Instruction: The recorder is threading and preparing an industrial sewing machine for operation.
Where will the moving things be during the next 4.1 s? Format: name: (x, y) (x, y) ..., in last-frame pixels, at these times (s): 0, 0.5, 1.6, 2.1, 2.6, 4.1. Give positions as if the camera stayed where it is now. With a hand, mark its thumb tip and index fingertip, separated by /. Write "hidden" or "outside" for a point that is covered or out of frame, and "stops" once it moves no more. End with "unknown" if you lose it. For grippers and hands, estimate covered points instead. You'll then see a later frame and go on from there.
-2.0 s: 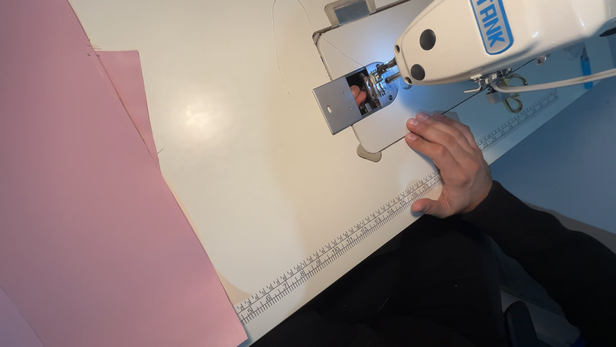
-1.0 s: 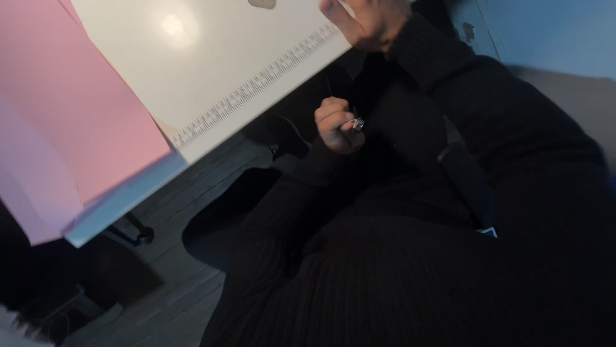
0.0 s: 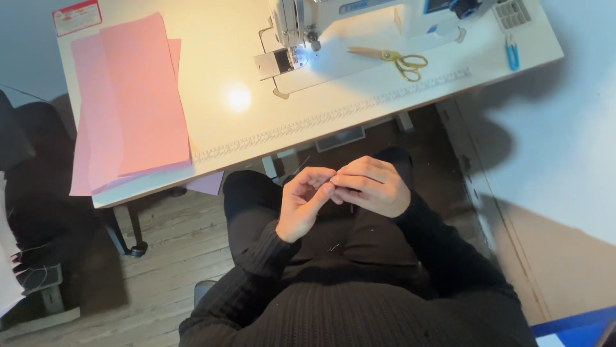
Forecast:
small metal bobbin case: (333, 181) (329, 168) (225, 147) (226, 145) (224, 150) (223, 156)
white sewing thread: (240, 50) (240, 50) (240, 50) (240, 50) hidden (352, 109)
left hand: (328, 187)/(332, 175) (320, 172)/(322, 158) (232, 152)/(223, 146) (232, 151)/(223, 145) (231, 151)/(222, 145) (332, 127)/(327, 113)
right hand: (334, 188)/(336, 177) (329, 173)/(339, 168) unknown

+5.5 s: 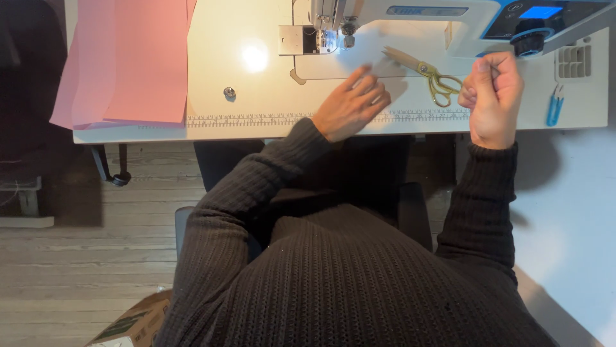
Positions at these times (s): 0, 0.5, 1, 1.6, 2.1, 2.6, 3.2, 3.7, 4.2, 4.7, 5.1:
white sewing thread: (433, 77) (410, 78) (488, 54) (518, 36) (510, 50) (486, 49) hidden hidden hidden hidden hidden
left hand: (376, 105)/(385, 93) (345, 89)/(358, 73) (413, 51)/(417, 34) (408, 73)/(415, 57) (419, 65)/(436, 42) (325, 43)/(315, 39) (328, 42)/(323, 44) (321, 49)/(317, 48) (314, 50)/(312, 52) (256, 85)/(254, 88) (143, 132)/(112, 133)
right hand: (483, 61)/(482, 74) (462, 72)/(463, 81) (509, 59)/(501, 75) (544, 47)/(541, 54) (592, 74)/(568, 82) (548, 39)/(533, 42) (526, 106)/(529, 107) unknown

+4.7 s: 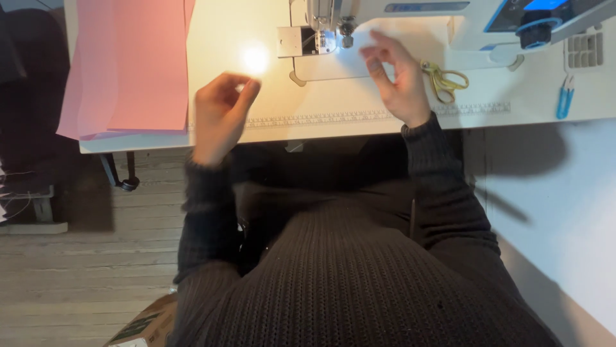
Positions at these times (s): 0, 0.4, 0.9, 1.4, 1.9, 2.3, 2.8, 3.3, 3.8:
white sewing thread: hidden hidden hidden (400, 163) (388, 171) (401, 175) (454, 139) (429, 86) (462, 24)
left hand: (253, 82)/(252, 85) (144, 133)/(114, 134) (255, 96)/(235, 83) (374, 140)/(376, 121) (281, 116)/(259, 115) (288, 145)/(284, 76) (397, 140)/(402, 124) (433, 96)/(446, 75) (422, 81)/(430, 85)
right hand: (373, 60)/(378, 31) (383, 33)/(387, 35) (397, 80)/(395, 83) (431, 223)/(422, 204) (511, 238)/(508, 234) (530, 213)/(526, 206) (479, 117)/(472, 112) (437, 75)/(432, 73) (448, 42)/(437, 40)

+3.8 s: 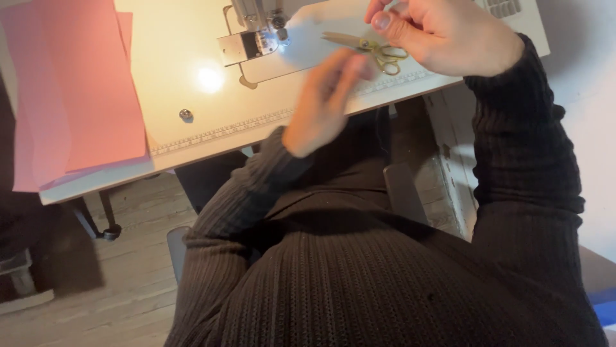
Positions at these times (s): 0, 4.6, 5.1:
white sewing thread: (387, 10) outside outside
left hand: (363, 70)/(373, 72) (318, 24)/(312, 11) (320, 34)/(313, 19)
right hand: (378, 29)/(369, 29) outside unknown

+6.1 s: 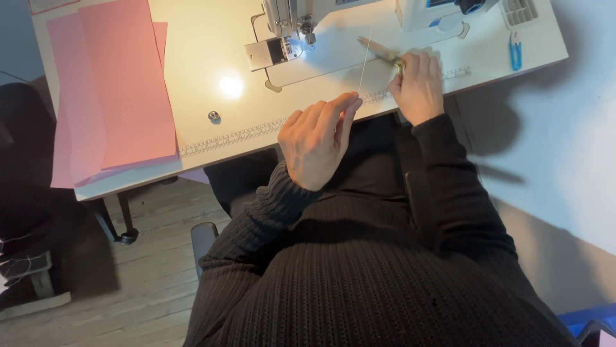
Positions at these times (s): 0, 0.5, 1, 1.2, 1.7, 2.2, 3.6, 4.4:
gold-handled scissors: (396, 62) (376, 88) (404, 87) (413, 90) (422, 90) (426, 78) (400, 52) (388, 56)
white sewing thread: (365, 66) (380, 55) (405, 50) (416, 49) (425, 53) (402, 127) (429, 145) (418, 167)
left hand: (356, 105)/(351, 96) (365, 126)/(363, 117) (368, 120)/(366, 109) (372, 122)/(371, 110) (390, 135)/(385, 127) (401, 145)/(382, 140) (456, 221)/(436, 202) (434, 210)/(410, 198)
right hand: (399, 75)/(407, 57) (370, 96)/(362, 81) (396, 99)/(378, 92) (420, 99)/(387, 102) (437, 93)/(400, 109) (460, 78)/(403, 94) (396, 62)/(391, 49) (378, 66)/(381, 53)

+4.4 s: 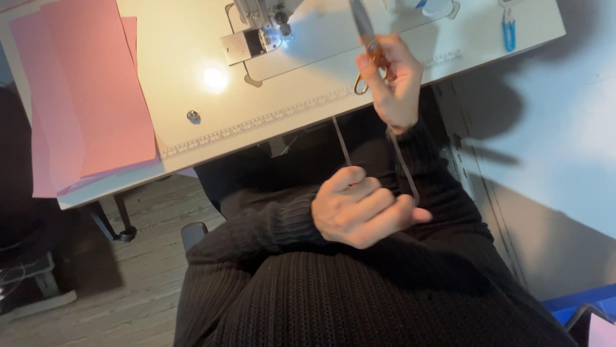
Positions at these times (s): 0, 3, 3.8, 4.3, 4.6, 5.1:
gold-handled scissors: (372, 48) (380, 23) stops
white sewing thread: (404, 166) hidden outside outside outside outside
left hand: (423, 210)/(398, 198) (280, 100)/(270, 95) outside outside unknown

